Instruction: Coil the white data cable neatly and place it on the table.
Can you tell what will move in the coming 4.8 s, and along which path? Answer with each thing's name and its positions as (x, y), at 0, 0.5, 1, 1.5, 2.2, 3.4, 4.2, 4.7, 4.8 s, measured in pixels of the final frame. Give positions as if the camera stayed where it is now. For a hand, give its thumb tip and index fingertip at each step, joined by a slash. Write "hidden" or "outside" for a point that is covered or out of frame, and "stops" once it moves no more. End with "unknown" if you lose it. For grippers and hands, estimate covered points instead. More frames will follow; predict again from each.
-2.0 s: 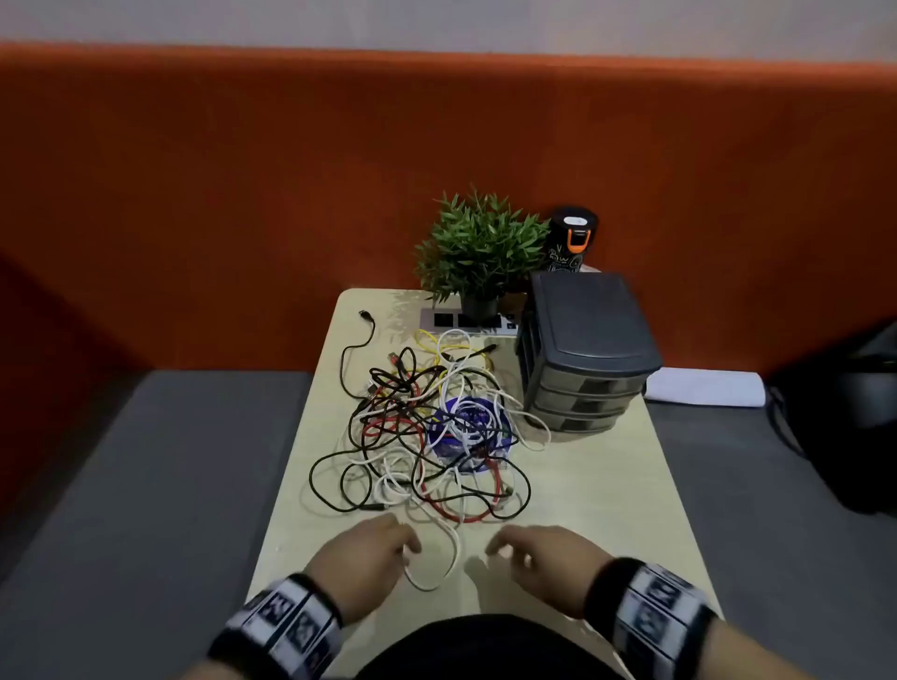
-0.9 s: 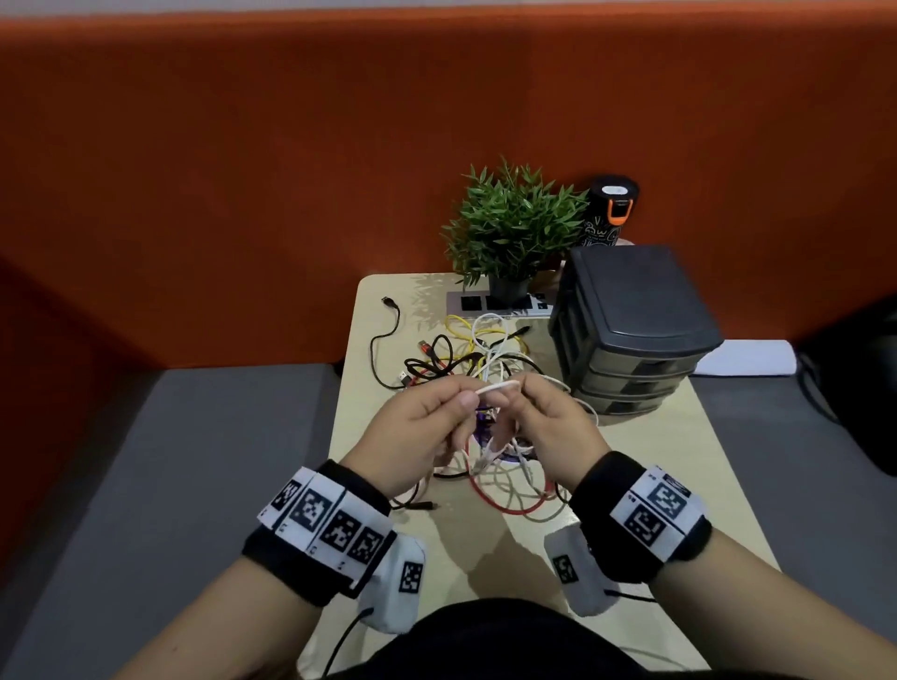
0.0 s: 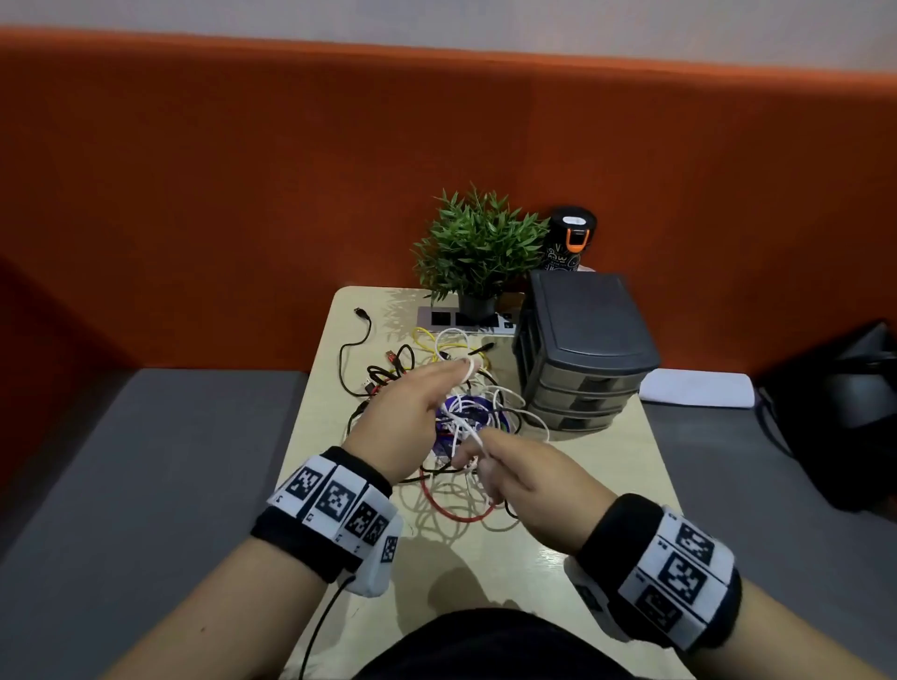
white data cable: (462, 407) (491, 386) (480, 374) (486, 369) (463, 342) (485, 316) (479, 355) (459, 366) (464, 368)
left hand: (421, 402)/(478, 357) (477, 419)/(523, 396) (483, 371)/(513, 382) (480, 387)/(519, 366) (465, 313)/(493, 297) (480, 307)/(516, 338) (442, 327)/(474, 332) (442, 302)/(478, 307) (455, 308)/(493, 315)
right hand: (485, 457)/(453, 466) (536, 361)/(530, 383) (527, 345)/(508, 359) (527, 343)/(525, 353) (469, 417)/(461, 431) (512, 343)/(500, 307) (515, 406)/(518, 394) (491, 425)/(478, 432) (486, 435)/(473, 441)

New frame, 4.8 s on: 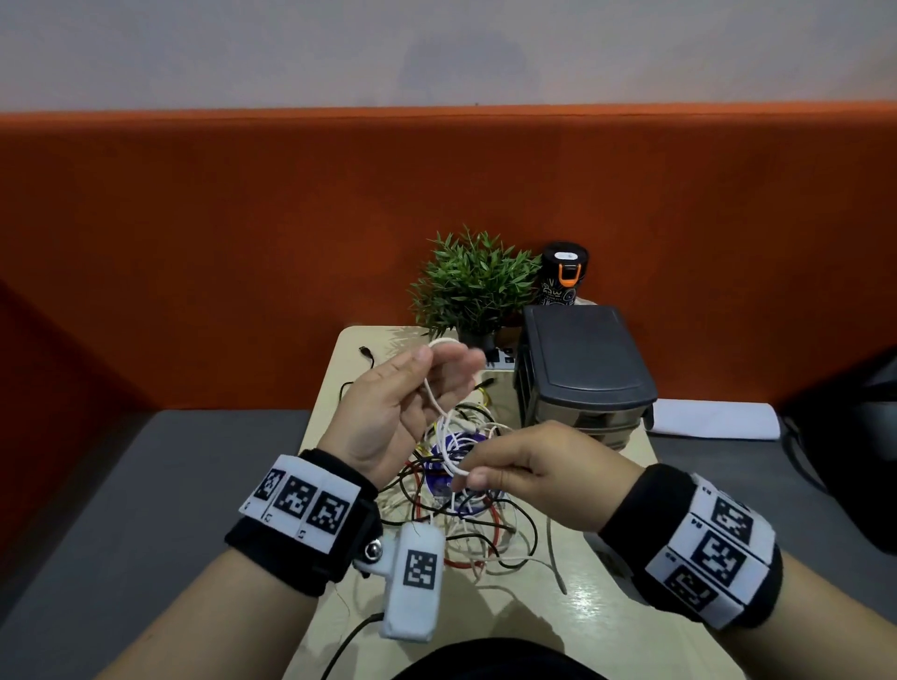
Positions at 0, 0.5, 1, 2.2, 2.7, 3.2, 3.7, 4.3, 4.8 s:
white data cable: (442, 408) (495, 383) (452, 394) (442, 367) (482, 384) (466, 360) (431, 346) (488, 377) (482, 368)
left hand: (429, 350)/(468, 355) (475, 384)/(513, 412) (450, 372)/(482, 376) (447, 346)/(459, 366) (474, 364)/(486, 398) (472, 349)/(488, 362) (441, 342)/(464, 330) (486, 364)/(498, 398) (453, 348)/(471, 383)
right hand: (462, 477)/(452, 483) (516, 358)/(510, 378) (454, 464)/(464, 484) (444, 466)/(437, 480) (494, 389)/(503, 405) (480, 366)/(455, 370) (454, 434)/(450, 453) (504, 343)/(482, 354) (500, 426)/(454, 386)

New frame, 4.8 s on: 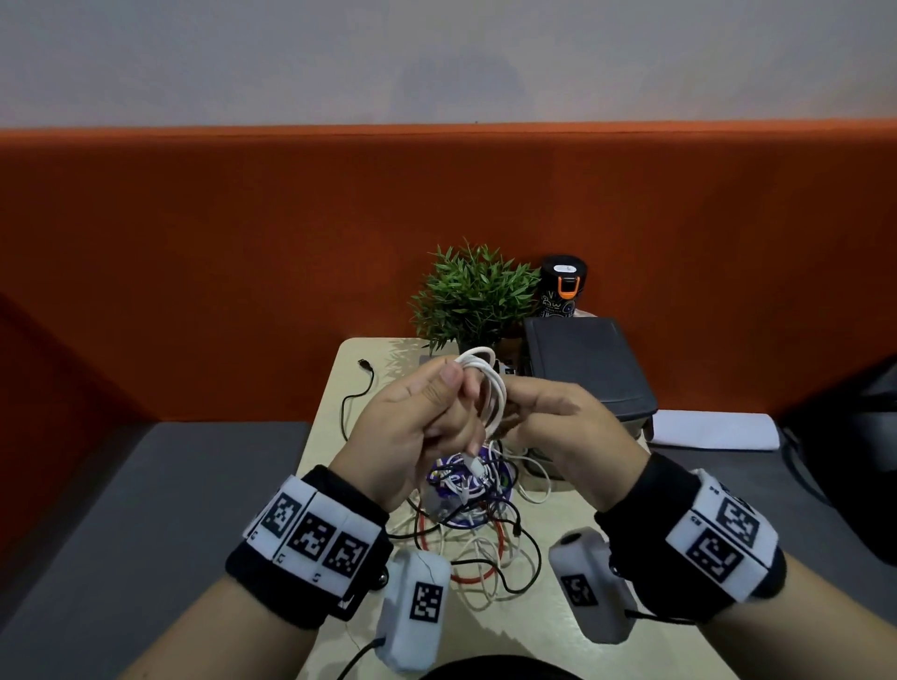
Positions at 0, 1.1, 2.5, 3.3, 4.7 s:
white data cable: (485, 381) (490, 401) (493, 411) (494, 415) (499, 394)
left hand: (457, 362)/(475, 396) (483, 405)/(464, 432) (475, 398)/(451, 425) (484, 406)/(480, 425) (428, 387)/(412, 327)
right hand: (503, 439)/(457, 399) (498, 417)/(499, 399) (512, 427)/(504, 419) (502, 429)/(490, 397) (522, 395)/(503, 390)

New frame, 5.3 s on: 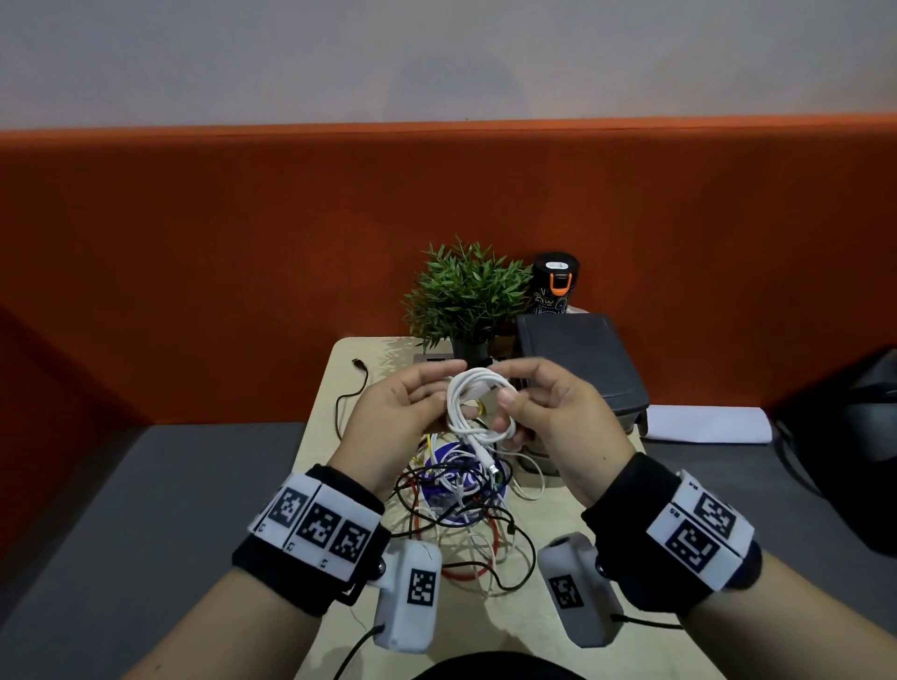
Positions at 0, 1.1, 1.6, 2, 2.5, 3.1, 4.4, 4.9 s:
white data cable: (479, 405) (469, 427) (480, 430) (538, 483) (576, 516) (561, 506) (548, 507) (548, 507)
white data cable: (474, 474) (474, 474) (474, 474) (474, 474) (469, 464) (446, 457) (436, 410) (477, 387)
left hand: (450, 396)/(468, 372) (492, 447)/(476, 383) (472, 413)/(475, 390) (457, 469)/(471, 457) (447, 499)/(471, 481) (443, 470)/(446, 473) (441, 377)/(437, 339) (461, 362)/(499, 371)
right hand: (498, 392)/(482, 376) (487, 413)/(478, 406) (496, 428)/(490, 415) (555, 474)/(548, 474) (595, 519)/(595, 517) (579, 513)/(584, 516) (471, 397)/(455, 423) (494, 356)/(482, 372)

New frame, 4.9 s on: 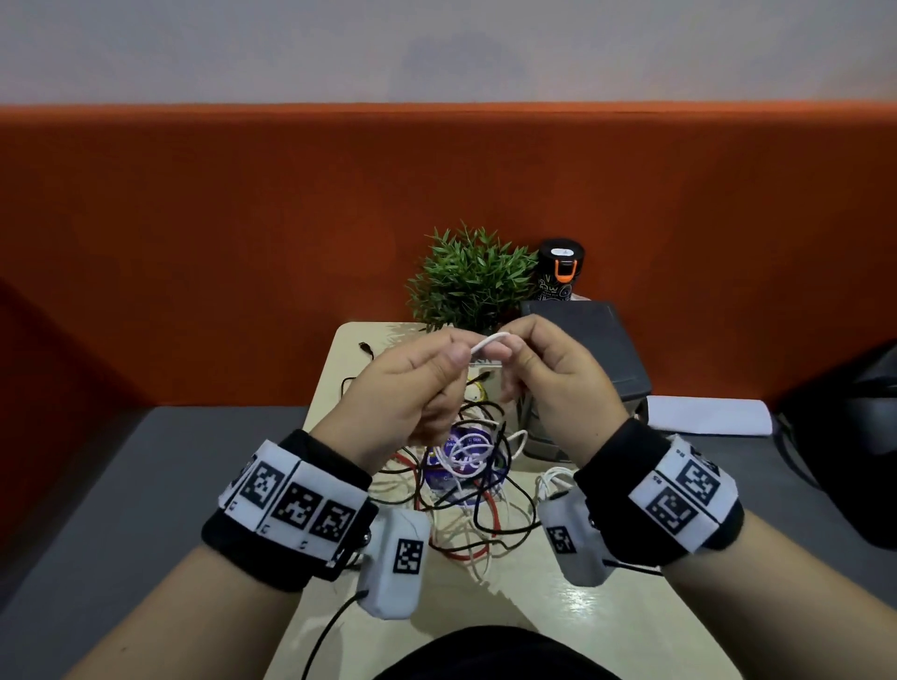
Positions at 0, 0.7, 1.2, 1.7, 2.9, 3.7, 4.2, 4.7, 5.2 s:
white data cable: (488, 342) (443, 335) (457, 342) (450, 357) (498, 373) (463, 319) (482, 356) (444, 334) (441, 333)
black cable: (469, 484) (469, 484) (469, 484) (469, 484) (530, 482) (466, 506) stops
left hand: (466, 341)/(504, 351) (437, 329)/(449, 305) (430, 375)/(479, 326) (435, 313)/(468, 322) (482, 381)/(478, 416) (378, 306)/(399, 340) (451, 327)/(483, 352) (430, 318)/(457, 319) (432, 328)/(462, 317)
right hand: (499, 337)/(487, 352) (449, 434)/(415, 404) (477, 403)/(449, 400) (471, 403)/(448, 394) (497, 345)/(511, 345) (510, 385)/(534, 291) (496, 369)/(477, 334) (450, 427)/(417, 409) (458, 426)/(457, 435)

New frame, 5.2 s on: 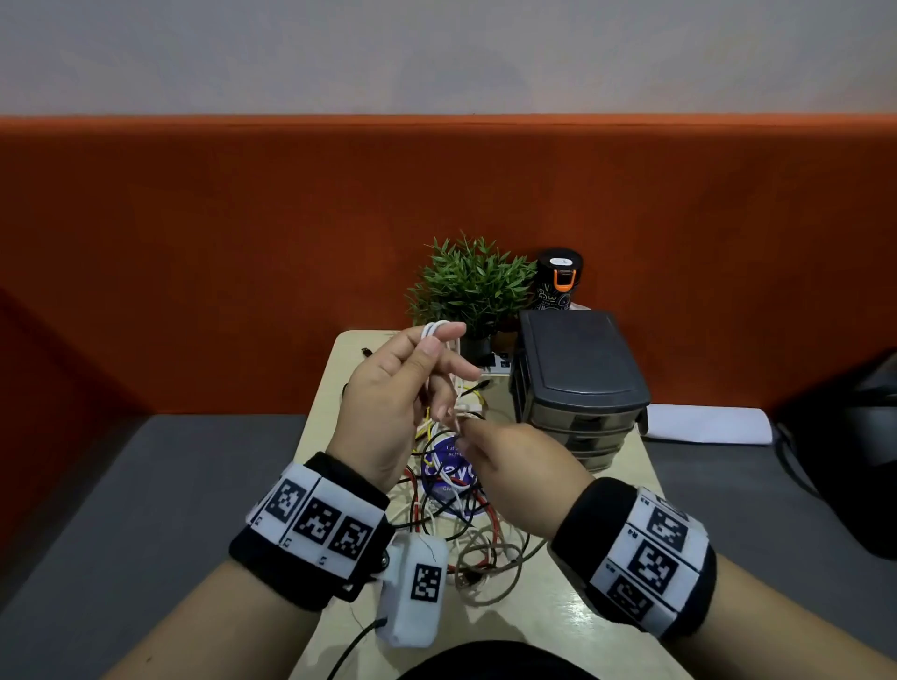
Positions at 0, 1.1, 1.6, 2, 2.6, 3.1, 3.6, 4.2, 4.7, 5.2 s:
white data cable: (440, 348) (475, 377) (460, 367) (444, 361) (478, 401) (515, 383) (438, 429) (470, 409) (473, 401) (473, 417)
left hand: (431, 339)/(461, 329) (465, 376)/(492, 398) (431, 340)/(469, 351) (445, 353)/(468, 350) (507, 417)/(476, 428) (458, 401)/(456, 433) (439, 391)/(446, 433) (456, 378)/(467, 425) (466, 376)/(463, 414) (466, 389)/(455, 414)
right hand: (457, 437)/(456, 447) (498, 381)/(477, 376) (471, 427)/(460, 433) (458, 454)/(446, 454) (514, 394)/(500, 403) (571, 339)/(566, 334) (569, 341)/(554, 318) (464, 434)/(447, 384) (484, 403)/(475, 404) (490, 429)/(470, 389)

